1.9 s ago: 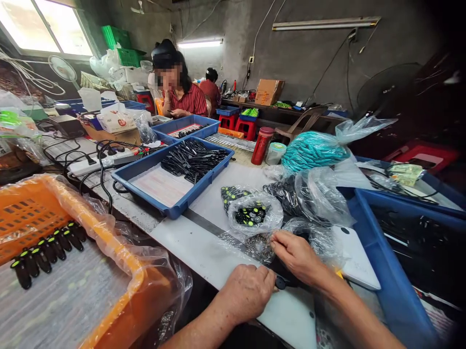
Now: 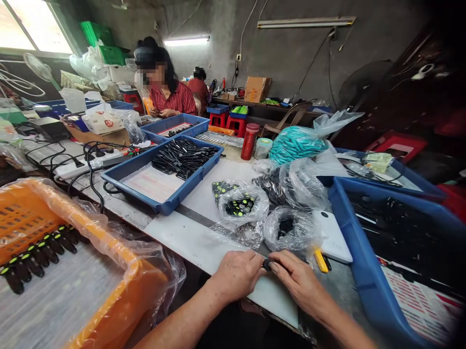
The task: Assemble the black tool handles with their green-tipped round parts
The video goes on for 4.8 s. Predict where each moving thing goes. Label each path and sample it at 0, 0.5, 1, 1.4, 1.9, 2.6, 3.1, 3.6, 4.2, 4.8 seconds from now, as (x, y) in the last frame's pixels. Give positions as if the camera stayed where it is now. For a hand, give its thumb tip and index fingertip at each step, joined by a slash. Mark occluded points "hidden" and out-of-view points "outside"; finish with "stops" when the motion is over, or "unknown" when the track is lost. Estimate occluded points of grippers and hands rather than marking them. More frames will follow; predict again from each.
black tool handles: (267, 265) (277, 283) (280, 285) (281, 282) (284, 289) (285, 293) (284, 290) (285, 292) (289, 293) (285, 294)
left hand: (263, 271)/(258, 268) (275, 276)/(267, 289) (278, 282)/(273, 288) (278, 279)/(271, 287) (279, 280)/(270, 296) (283, 292)/(276, 299) (278, 280)/(268, 301) (279, 286)/(275, 299) (285, 289)/(277, 299) (279, 284)/(272, 302)
right hand: (273, 263)/(270, 268) (280, 280)/(278, 295) (283, 286)/(279, 298) (284, 284)/(281, 296) (289, 289)/(285, 302) (292, 296)/(287, 306) (291, 292)/(285, 303) (290, 293)/(285, 306) (295, 296)/(289, 307) (288, 292)/(286, 308)

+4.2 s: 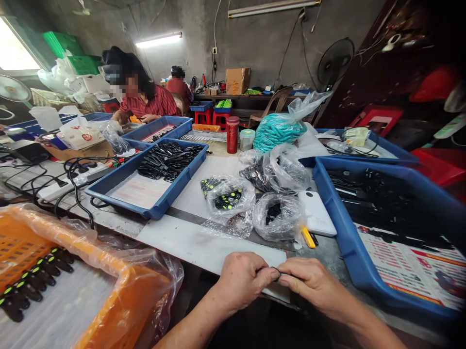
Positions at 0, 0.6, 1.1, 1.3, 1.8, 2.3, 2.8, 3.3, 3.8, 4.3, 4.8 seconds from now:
black tool handles: (276, 274) (272, 276) (273, 277) (274, 273) (252, 251) (253, 251) (253, 250) (250, 247) (251, 247) (252, 251) (257, 250)
green-tipped round part: hidden hidden hidden hidden hidden hidden (242, 205) (269, 259) (270, 261) (267, 260) (272, 254)
left hand: (273, 271)/(267, 282) (266, 267)/(262, 285) (268, 269)/(264, 283) (267, 269)/(265, 282) (249, 256)/(250, 260) (249, 256)/(249, 258) (249, 255)/(249, 257) (248, 251)/(250, 257) (249, 251)/(251, 257) (250, 256)/(252, 262) (254, 258)/(259, 245)
right hand: (279, 275)/(278, 287) (273, 273)/(276, 288) (273, 274)/(274, 288) (274, 270)/(277, 286) (262, 222)/(256, 222) (236, 202)/(235, 205) (244, 202)/(246, 207) (273, 259)/(270, 265) (273, 261)/(271, 265) (276, 259)/(269, 262) (275, 256)/(270, 256)

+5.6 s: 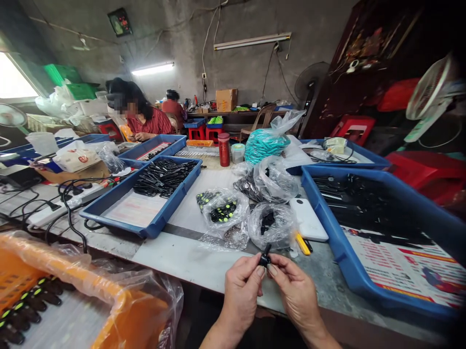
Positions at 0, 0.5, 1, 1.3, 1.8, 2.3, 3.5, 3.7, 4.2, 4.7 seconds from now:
green-tipped round part: (267, 263) (268, 262) (268, 260) (270, 260) (270, 261) (271, 263) (271, 263) (272, 263) (274, 262) (276, 271)
right hand: (268, 265)/(268, 257) (267, 267)/(262, 264) (268, 264)/(263, 263) (271, 263)/(269, 268) (270, 266)/(270, 266) (271, 262)/(273, 275) (270, 269)/(270, 277) (272, 265)/(270, 272) (277, 260)/(274, 272) (279, 264)/(281, 273)

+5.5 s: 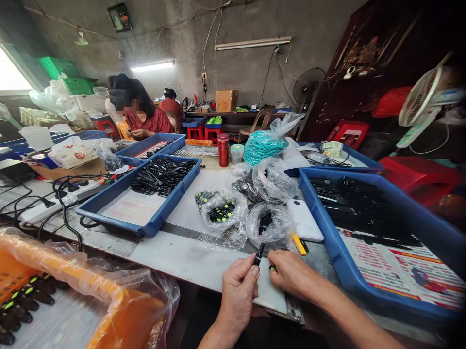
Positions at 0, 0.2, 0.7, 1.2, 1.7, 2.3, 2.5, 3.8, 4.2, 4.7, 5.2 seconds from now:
black tool handles: (258, 259) (258, 259) (267, 264) (266, 263) (267, 263) (266, 262) (266, 262) (267, 264) (268, 264) (272, 269) (273, 270)
left hand: (260, 267)/(263, 257) (260, 267)/(263, 257) (268, 271)/(271, 258) (267, 272)/(270, 259) (268, 273)/(271, 259) (267, 270)/(270, 258) (268, 271)/(272, 259) (268, 271)/(272, 259) (269, 271)/(272, 259) (272, 273)/(276, 261) (273, 275)/(278, 261)
right hand: (279, 268)/(273, 271) (274, 267)/(273, 270) (273, 265)/(272, 262) (272, 267)/(272, 263) (271, 263)/(270, 274) (268, 266)/(267, 264) (270, 265)/(268, 263) (272, 267)/(270, 278) (273, 265)/(272, 275) (282, 253)/(279, 266) (283, 253)/(278, 260)

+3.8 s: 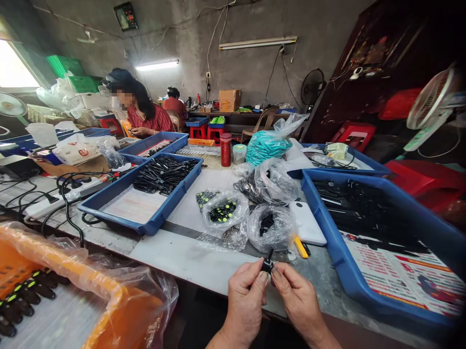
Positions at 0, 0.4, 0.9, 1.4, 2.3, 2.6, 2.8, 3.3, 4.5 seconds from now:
black tool handles: (267, 266) (268, 266) (272, 272) (274, 272) (272, 268) (271, 269) (265, 266) (252, 268) (257, 265)
green-tipped round part: (270, 267) (271, 268) (275, 273) (277, 273) (275, 268) (273, 268) (267, 266) (252, 255) (255, 251)
left hand: (268, 274)/(272, 261) (269, 274)/(273, 261) (273, 275)/(276, 264) (274, 278)/(278, 264) (272, 279)/(278, 264) (272, 279)/(279, 266) (267, 271)/(270, 262) (255, 258)/(256, 260) (260, 269)/(254, 283)
right hand: (272, 269)/(270, 281) (274, 267)/(272, 277) (283, 255)/(280, 269) (284, 255)/(279, 263) (274, 273)/(275, 283) (272, 270)/(272, 285) (270, 265)/(269, 282) (255, 288)/(257, 305) (266, 282)/(279, 300)

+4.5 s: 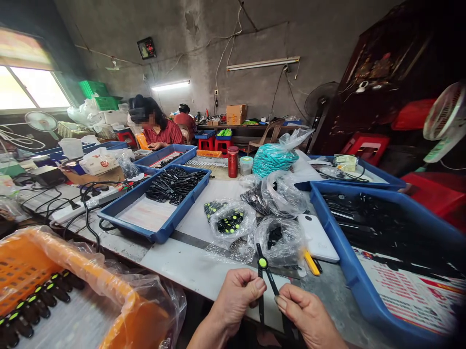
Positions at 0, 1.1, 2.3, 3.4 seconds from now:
green-tipped round part: (263, 263) (276, 279) (265, 264) (258, 260)
left hand: (268, 281)/(262, 295) (269, 293)/(268, 314) (269, 280)/(265, 300) (258, 283)/(261, 295)
right hand: (275, 296)/(289, 317) (278, 284)/(278, 283) (279, 284)/(282, 302) (279, 297)/(292, 321)

